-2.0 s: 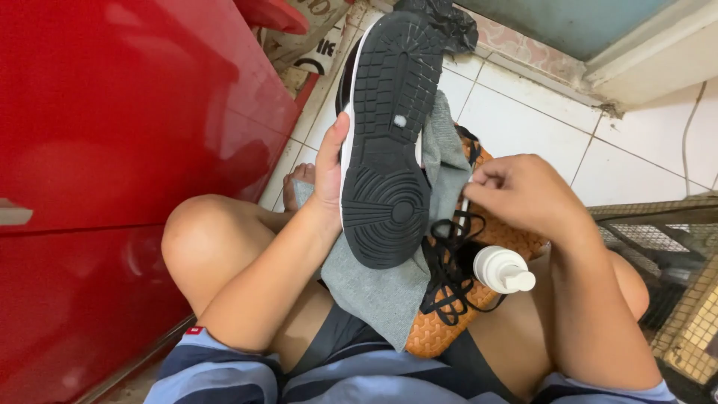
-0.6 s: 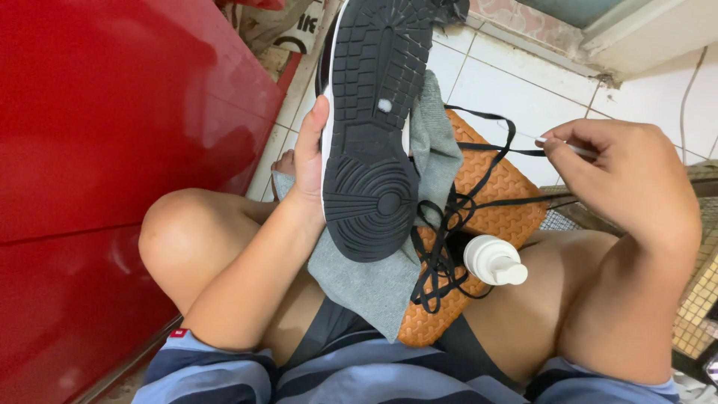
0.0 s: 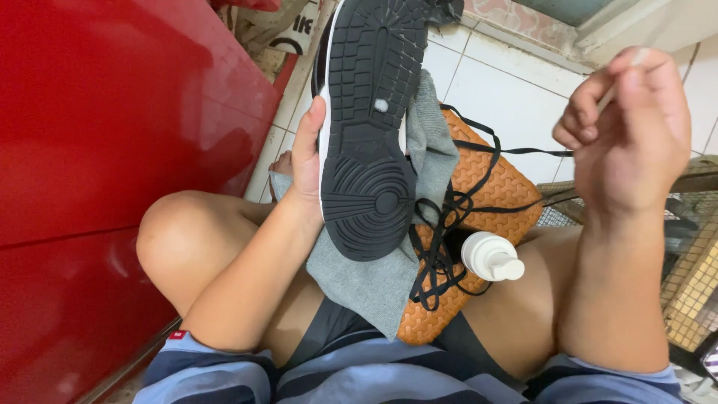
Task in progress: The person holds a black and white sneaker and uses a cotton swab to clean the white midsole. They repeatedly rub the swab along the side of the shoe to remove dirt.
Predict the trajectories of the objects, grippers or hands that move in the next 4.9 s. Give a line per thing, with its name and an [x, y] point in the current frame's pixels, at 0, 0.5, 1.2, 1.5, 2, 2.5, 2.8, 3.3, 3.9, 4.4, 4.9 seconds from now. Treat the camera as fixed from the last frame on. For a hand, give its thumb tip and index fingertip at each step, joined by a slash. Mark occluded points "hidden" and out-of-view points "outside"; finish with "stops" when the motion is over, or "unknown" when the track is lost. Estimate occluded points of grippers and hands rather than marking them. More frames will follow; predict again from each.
black and white sneaker: [370, 126] [376, 127] [391, 134] [393, 138] stops
thin metal cleaning pick: [634, 62] [515, 119] [460, 124] [461, 131] [465, 132] stops
left hand: [319, 100]/[385, 103] [325, 101]/[394, 113] [354, 104]/[404, 115] [358, 109]/[405, 117] [358, 113]/[394, 127] [359, 116]/[396, 129] [359, 118]/[396, 126] [360, 119]/[397, 131] [358, 117]/[395, 128] [357, 116]/[393, 129] [361, 114]/[407, 124]
right hand: [628, 73]/[618, 73] [523, 122]/[524, 109] [481, 123]/[463, 120] [480, 132]/[462, 127] [484, 134]/[468, 131] [488, 132]/[470, 134] [491, 132]/[472, 133] [493, 132]/[480, 135] [488, 133]/[474, 134] stops

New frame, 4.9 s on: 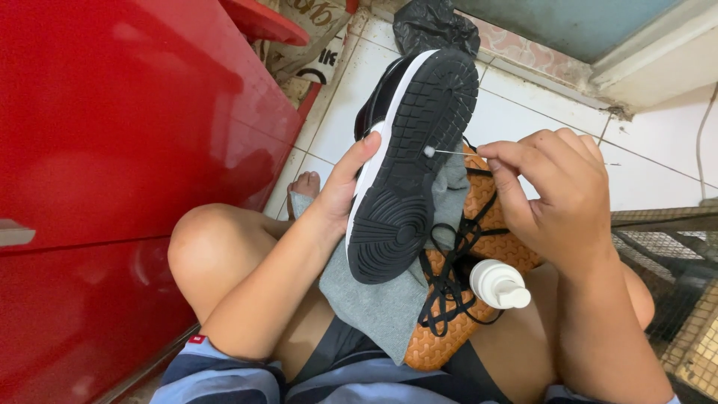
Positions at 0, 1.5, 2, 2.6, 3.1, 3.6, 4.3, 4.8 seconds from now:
right hand: [498, 154]/[487, 156] [492, 157]/[478, 157] [492, 159]/[479, 161] [487, 160]/[476, 162] [493, 159]/[475, 157] [482, 158]/[471, 155] [479, 157]/[470, 156] [495, 152]/[484, 154]

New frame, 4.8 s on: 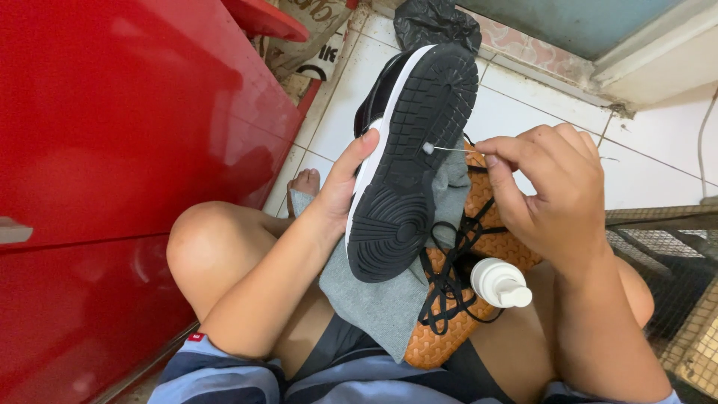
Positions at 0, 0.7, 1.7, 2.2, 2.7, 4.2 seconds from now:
right hand: [497, 150]/[486, 152] [483, 155]/[477, 154] [497, 157]/[475, 155] [500, 154]/[475, 154] [494, 156]/[475, 148] [490, 153]/[474, 148]

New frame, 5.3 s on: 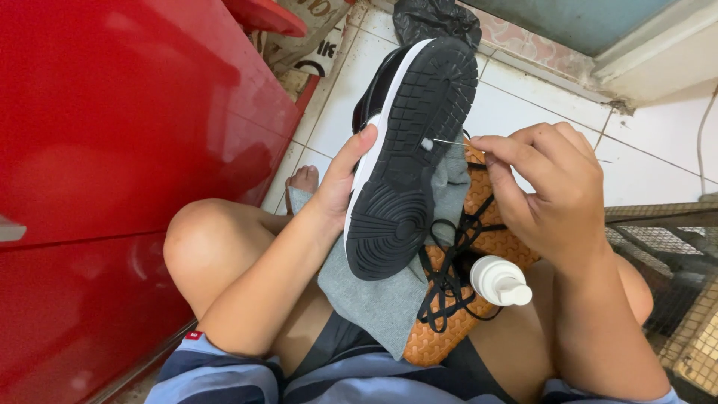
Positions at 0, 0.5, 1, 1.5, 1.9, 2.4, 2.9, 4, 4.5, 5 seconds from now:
right hand: [495, 149]/[479, 145] [497, 149]/[476, 144] [510, 149]/[482, 152] [503, 149]/[478, 152] [488, 151]/[472, 147] [492, 151]/[473, 145] [493, 153]/[471, 150] [492, 151]/[468, 146] [492, 145]/[469, 140] [503, 144]/[478, 147]

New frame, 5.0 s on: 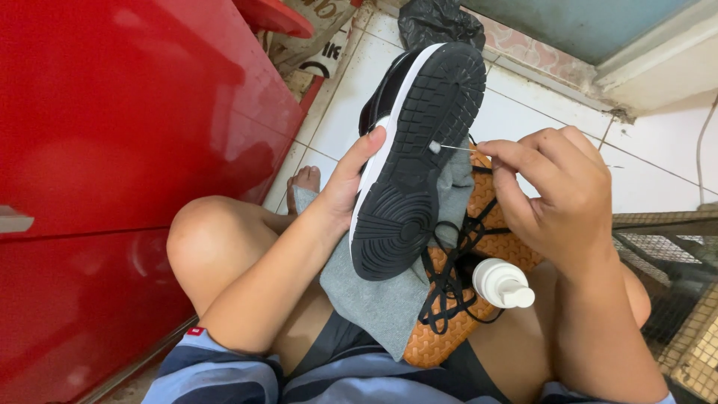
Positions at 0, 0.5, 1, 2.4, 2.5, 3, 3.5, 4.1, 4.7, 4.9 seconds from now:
right hand: [510, 149]/[485, 151] [505, 153]/[480, 153] [499, 152]/[480, 150] [498, 154]/[480, 148] [505, 152]/[485, 151] [496, 153]/[478, 146] [500, 154]/[479, 149] [498, 152]/[481, 143] stops

